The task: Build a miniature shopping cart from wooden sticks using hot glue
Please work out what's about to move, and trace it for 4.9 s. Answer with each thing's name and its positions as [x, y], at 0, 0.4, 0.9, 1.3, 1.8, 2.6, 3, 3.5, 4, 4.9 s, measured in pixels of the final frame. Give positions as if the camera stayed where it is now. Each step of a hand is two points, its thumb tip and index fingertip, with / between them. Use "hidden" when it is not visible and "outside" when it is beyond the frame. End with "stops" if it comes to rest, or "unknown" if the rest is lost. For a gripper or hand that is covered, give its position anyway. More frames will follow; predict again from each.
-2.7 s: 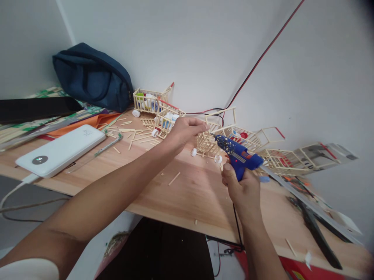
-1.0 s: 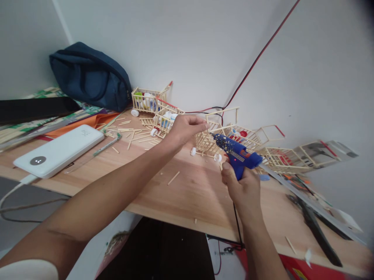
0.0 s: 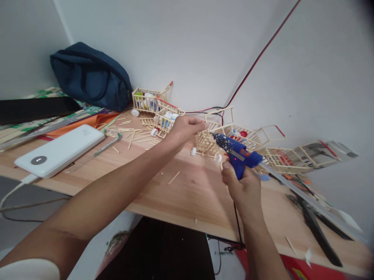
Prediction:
blue hot glue gun: [237, 152] [237, 152] [237, 152] [237, 152] [241, 151] [247, 152] [291, 156] [278, 157] [274, 155] [277, 152]

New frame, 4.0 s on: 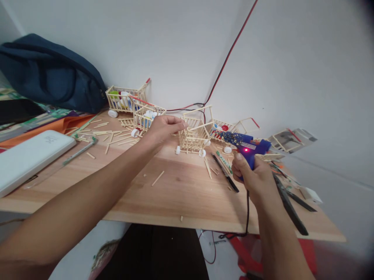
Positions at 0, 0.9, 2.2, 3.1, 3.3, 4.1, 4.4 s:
right hand: [235, 153]/[239, 162] [237, 152]/[244, 164] [238, 151]/[247, 163] [239, 150]/[249, 165] [240, 150]/[249, 164] stops

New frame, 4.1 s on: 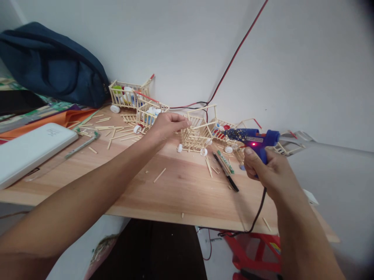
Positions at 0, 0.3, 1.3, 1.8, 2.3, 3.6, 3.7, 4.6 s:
blue hot glue gun: [255, 140] [256, 140] [255, 138] [255, 137] [263, 138] [265, 193] hidden hidden

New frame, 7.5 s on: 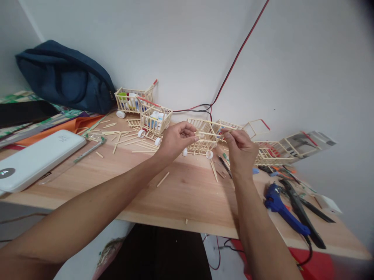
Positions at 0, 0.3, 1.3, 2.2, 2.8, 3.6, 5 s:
left hand: [199, 139]/[195, 132] [200, 139]/[196, 132] [200, 130]/[202, 131] stops
right hand: [227, 133]/[221, 133] [227, 131]/[221, 131] [228, 132]/[222, 127] [219, 138]/[220, 131] stops

